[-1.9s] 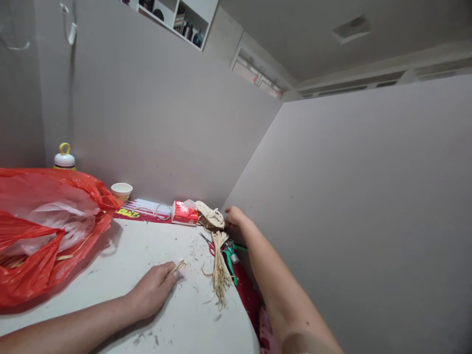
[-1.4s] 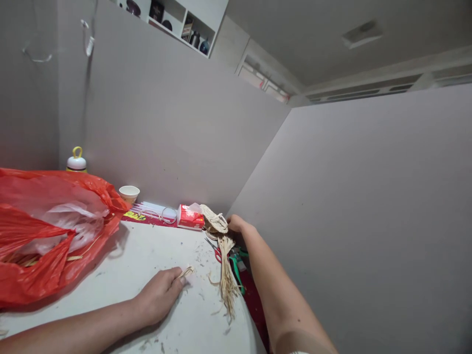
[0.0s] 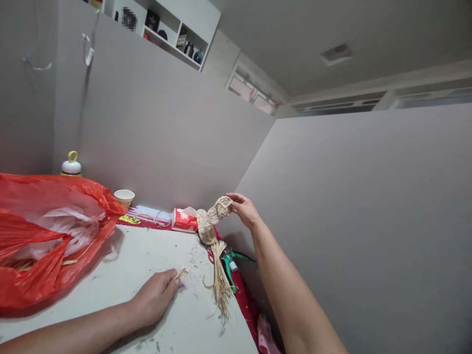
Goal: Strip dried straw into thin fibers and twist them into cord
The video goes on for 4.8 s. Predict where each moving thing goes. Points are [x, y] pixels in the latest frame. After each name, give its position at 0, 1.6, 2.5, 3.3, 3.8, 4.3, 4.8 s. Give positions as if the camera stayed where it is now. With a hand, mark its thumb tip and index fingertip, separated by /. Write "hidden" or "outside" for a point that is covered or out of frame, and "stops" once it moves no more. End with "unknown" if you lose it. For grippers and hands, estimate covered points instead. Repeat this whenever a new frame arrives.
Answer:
woven straw sandal: [220, 209] [218, 227] stops
thin dried straw strands: [180, 274] [167, 250] [167, 250] [169, 252] [163, 248] [172, 249] [168, 258]
left hand: [182, 279]/[176, 292] [175, 249]/[172, 257] [170, 246]/[167, 258] [171, 252]/[169, 261] [169, 243]/[166, 251] [173, 254]/[168, 263] [165, 240]/[166, 238]
right hand: [227, 201]/[226, 195] [171, 230]/[155, 241] [174, 232]/[171, 240] [169, 237]/[173, 253] [168, 236]/[163, 247] [176, 232]/[169, 238] [182, 232]/[177, 237]

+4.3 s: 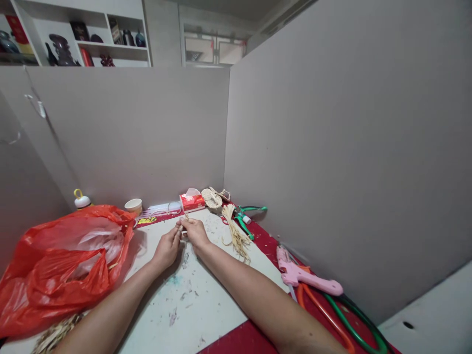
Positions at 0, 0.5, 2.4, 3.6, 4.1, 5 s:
thin dried straw strands: [182, 230] [181, 238] [165, 238] [173, 232] [180, 226] [175, 233]
left hand: [184, 233]/[183, 241] [173, 226]/[174, 224] [165, 226]/[168, 232] [176, 226]/[178, 237] [178, 229]/[182, 236] [179, 227]/[182, 234]
right hand: [180, 216]/[178, 223] [183, 214]/[182, 220] [221, 188]/[219, 202] [171, 224]/[177, 230] [195, 203]/[194, 212] [173, 222]/[170, 228]

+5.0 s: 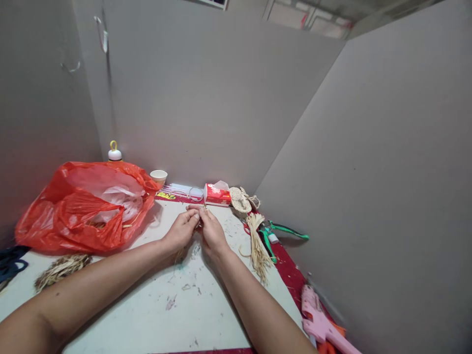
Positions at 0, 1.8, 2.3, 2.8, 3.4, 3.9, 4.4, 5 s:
thin dried straw strands: [198, 218] hidden hidden hidden [196, 201] [198, 204] [194, 223] [196, 223]

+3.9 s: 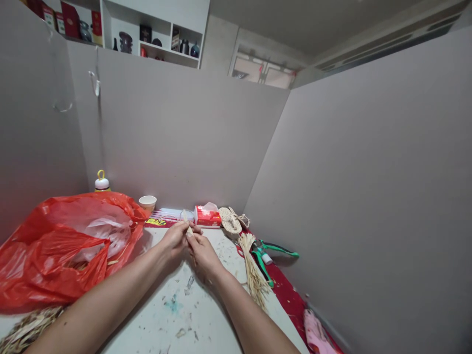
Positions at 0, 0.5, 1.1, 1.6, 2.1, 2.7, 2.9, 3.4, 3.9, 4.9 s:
thin dried straw strands: [190, 231] [186, 253] [188, 252] [188, 249] [192, 254] [203, 250] [202, 251] [198, 254] [187, 248] [207, 229]
left hand: [192, 222]/[194, 225] [206, 232]/[198, 236] [201, 226]/[197, 238] [200, 227]/[199, 237] [195, 226]/[195, 232] [203, 228]/[203, 238] [202, 229]/[203, 237] [202, 231]/[203, 234] [191, 229]/[193, 232] [203, 225]/[203, 239]

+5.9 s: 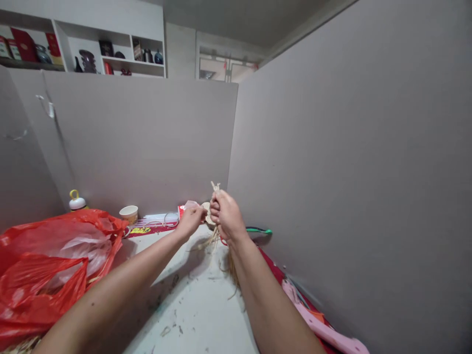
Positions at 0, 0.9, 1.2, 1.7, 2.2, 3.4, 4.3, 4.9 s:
thin dried straw strands: [216, 226] [171, 252] [161, 262] [155, 267] [157, 265] [153, 272] [193, 222] [163, 276]
left hand: [209, 209]/[210, 218] [166, 223]/[167, 223] [176, 233]/[178, 233] [172, 233]/[173, 225] [173, 235]/[178, 228] [170, 234]/[171, 243] [166, 227]/[177, 237] [160, 229]/[168, 220]
right hand: [214, 190]/[215, 200] [174, 223]/[172, 237] [176, 219]/[169, 221] [178, 219]/[173, 216] [172, 228]/[173, 234] [171, 232]/[171, 231] [205, 202]/[205, 209] [157, 241]/[165, 255]

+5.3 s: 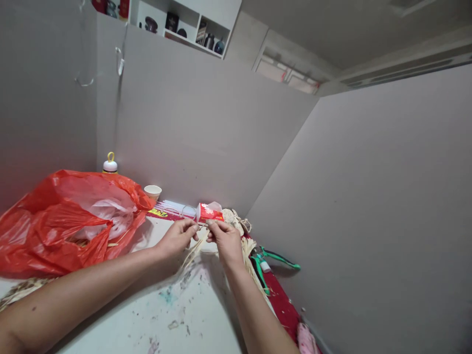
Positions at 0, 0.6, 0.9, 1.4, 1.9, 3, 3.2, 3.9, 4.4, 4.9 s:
thin dried straw strands: [195, 248] [199, 235] [203, 235] [209, 228] [213, 241] [207, 234] [211, 227] [214, 235] [196, 227] [196, 224]
left hand: [202, 225]/[202, 228] [209, 235]/[207, 231] [210, 232]/[209, 241] [206, 235]/[201, 246] [185, 214]/[185, 208] [204, 235]/[203, 245] [200, 229]/[200, 238] [202, 236]/[204, 244] [197, 229]/[197, 237] [196, 227]/[196, 233]
right hand: [205, 221]/[205, 231] [206, 223]/[203, 229] [205, 222]/[205, 233] [219, 216]/[216, 224] [228, 218]/[228, 226] [214, 218]/[213, 234] [223, 217]/[218, 226] [232, 216]/[231, 225] [222, 214]/[211, 211] [210, 222]/[208, 220]

